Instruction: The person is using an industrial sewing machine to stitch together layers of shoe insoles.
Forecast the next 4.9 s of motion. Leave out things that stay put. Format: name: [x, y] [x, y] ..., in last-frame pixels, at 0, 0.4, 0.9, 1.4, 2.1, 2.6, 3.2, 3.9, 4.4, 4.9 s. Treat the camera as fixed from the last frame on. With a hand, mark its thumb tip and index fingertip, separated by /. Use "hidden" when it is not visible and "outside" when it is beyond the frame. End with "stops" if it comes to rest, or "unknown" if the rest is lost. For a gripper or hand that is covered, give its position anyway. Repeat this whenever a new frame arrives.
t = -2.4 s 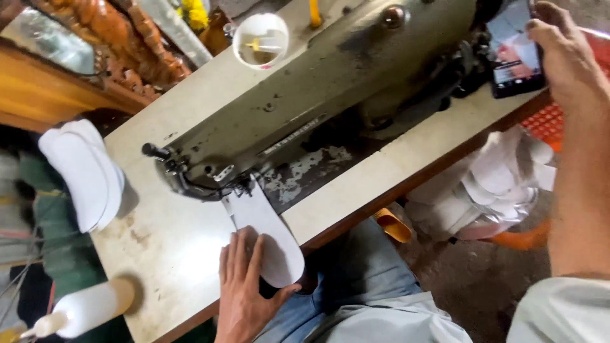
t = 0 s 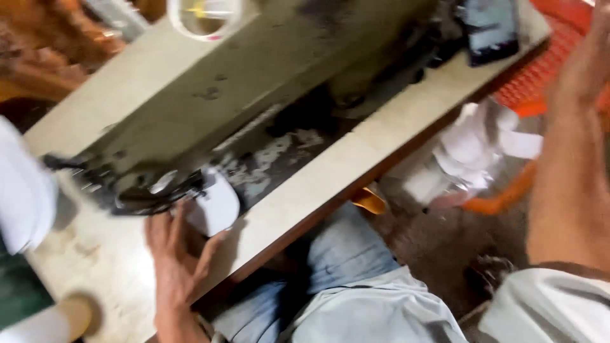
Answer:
white fabric insole: [213, 200] [213, 193] [208, 187] [131, 116] [115, 159] [115, 159] [86, 144] [88, 225] outside outside
white fabric insole: hidden hidden [457, 158] [494, 182] [228, 273] [220, 258] [219, 252] [210, 248] [199, 237] [204, 223]
left hand: [225, 239]/[186, 198] [221, 227]/[191, 204] [210, 220]/[194, 204] [186, 202]/[171, 181] [205, 253]/[198, 225] [199, 246]/[197, 219] [181, 223]/[151, 205] [83, 298]/[73, 287] outside [222, 248]/[197, 221]
right hand: [601, 4]/outside [474, 145]/[478, 132] [452, 136]/[473, 129] [526, 188]/[515, 194] [247, 269]/[235, 260] [236, 275]/[232, 256] [249, 308]/[235, 256] [235, 289]/[216, 238] [230, 276]/[212, 239] [227, 247]/[217, 227]

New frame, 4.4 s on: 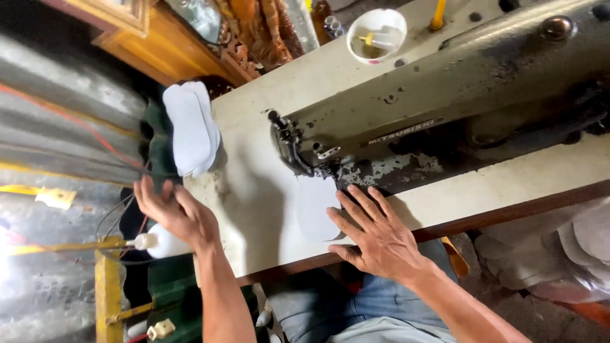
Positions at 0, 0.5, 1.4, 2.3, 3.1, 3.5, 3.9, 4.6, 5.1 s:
white fabric insole: [317, 205] [321, 197] [323, 189] [312, 184] [277, 197] [288, 202] [306, 204] [324, 207] [325, 202]
left hand: [176, 188]/[145, 179] [326, 223]/[314, 194] [320, 207]/[313, 181] [316, 199]/[310, 181] [322, 212]/[311, 192] [321, 220]/[312, 194] [328, 241]/[321, 214] [336, 259]/[328, 233] [341, 247]/[327, 219]
right hand: [330, 247]/[327, 210] [335, 222]/[331, 203] [334, 213]/[338, 191] [332, 214]/[334, 191] [333, 211]/[334, 186] [334, 211]/[334, 186] [337, 209]/[335, 186] [342, 206]/[338, 187] [344, 208]/[338, 189]

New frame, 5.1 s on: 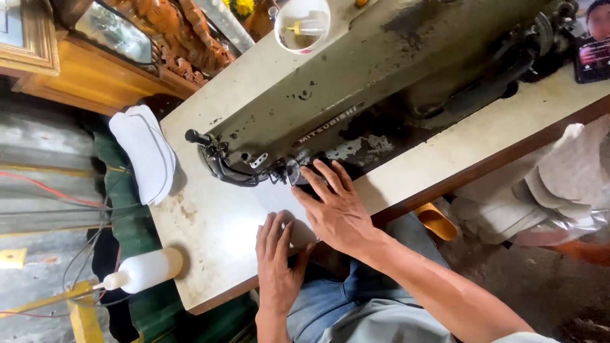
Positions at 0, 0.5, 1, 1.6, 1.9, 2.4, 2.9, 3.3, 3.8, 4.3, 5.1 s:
white fabric insole: [284, 205] [283, 200] [283, 196] [280, 194] [279, 190] [276, 185] [229, 185] [251, 213] [285, 214] [292, 209] [288, 196]
left hand: [310, 246]/[291, 222] [302, 236]/[287, 213] [292, 225]/[279, 201] [288, 214]/[272, 188] [284, 207]/[269, 186] [281, 202]/[270, 183] [283, 208]/[272, 184] [291, 220]/[273, 201] [308, 238]/[291, 211] [319, 252]/[297, 217] [302, 245]/[287, 217]
right hand: [304, 207]/[293, 190] [305, 205]/[294, 190] [302, 205]/[296, 191] [302, 206]/[293, 193] [303, 208]/[294, 193] [300, 209]/[293, 189] [349, 213]/[337, 196] outside outside outside [322, 219]/[315, 195]

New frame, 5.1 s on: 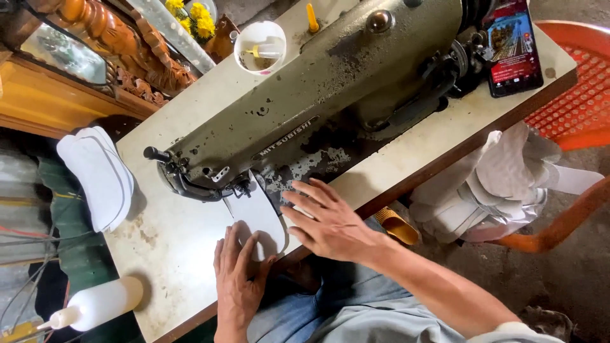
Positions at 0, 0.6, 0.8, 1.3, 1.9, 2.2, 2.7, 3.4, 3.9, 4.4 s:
white fabric insole: [255, 212] [250, 214] [249, 214] [247, 211] [241, 207] [237, 207] [196, 198] [202, 235] [229, 229] [247, 232]
left hand: [272, 260]/[255, 233] [259, 249]/[243, 223] [255, 244]/[242, 221] [251, 235]/[238, 214] [245, 225]/[234, 207] [244, 222]/[235, 204] [252, 226]/[241, 207] [252, 230]/[242, 213] [251, 248]/[245, 225] [276, 275]/[266, 252]
right hand: [289, 232]/[281, 208] [268, 227]/[264, 203] [267, 229]/[263, 203] [267, 232]/[261, 211] [257, 236]/[258, 207] [256, 235]/[258, 206] [257, 233]/[256, 203] [260, 232]/[255, 205] [259, 230]/[254, 204] [265, 223]/[258, 211]

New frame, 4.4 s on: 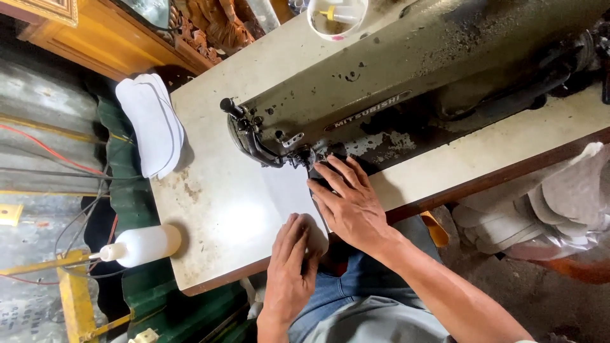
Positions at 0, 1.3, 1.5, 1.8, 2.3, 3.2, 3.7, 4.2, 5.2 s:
white fabric insole: [294, 202] [301, 189] [300, 186] [297, 182] [297, 183] [288, 171] [241, 160] [245, 193] [299, 197]
left hand: [316, 250]/[309, 226] [315, 227]/[297, 198] [314, 222]/[297, 194] [308, 214]/[292, 187] [300, 204]/[288, 178] [293, 186]/[283, 171] [297, 193]/[286, 171] [298, 200]/[281, 179] [349, 245]/[328, 209]

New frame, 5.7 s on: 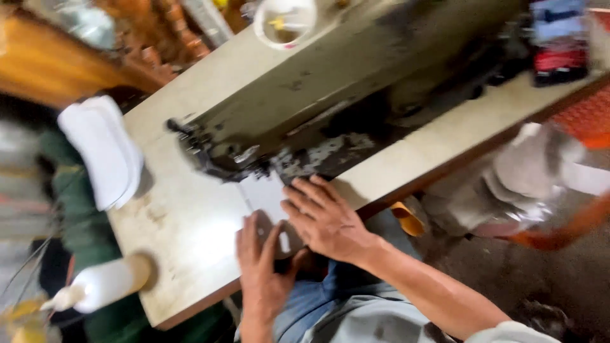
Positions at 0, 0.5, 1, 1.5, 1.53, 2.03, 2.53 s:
white fabric insole: [270, 210] [271, 199] [267, 194] [268, 192] [267, 192] [265, 191] [254, 193]
white fabric insole: hidden hidden [533, 160] [524, 156] [524, 156] [578, 154] [518, 195]
left hand: [304, 254]/[281, 224] [291, 248]/[269, 215] [280, 240]/[261, 209] [276, 233]/[260, 205] [276, 232]/[260, 205] [268, 223]/[256, 203] [252, 216]/[246, 196]
right hand: [291, 224]/[281, 202] [368, 260]/[359, 249] [516, 180]/[521, 168] [500, 173]/[537, 158] [499, 173]/[538, 158] [581, 171]/[584, 171] [505, 235]/[531, 199]

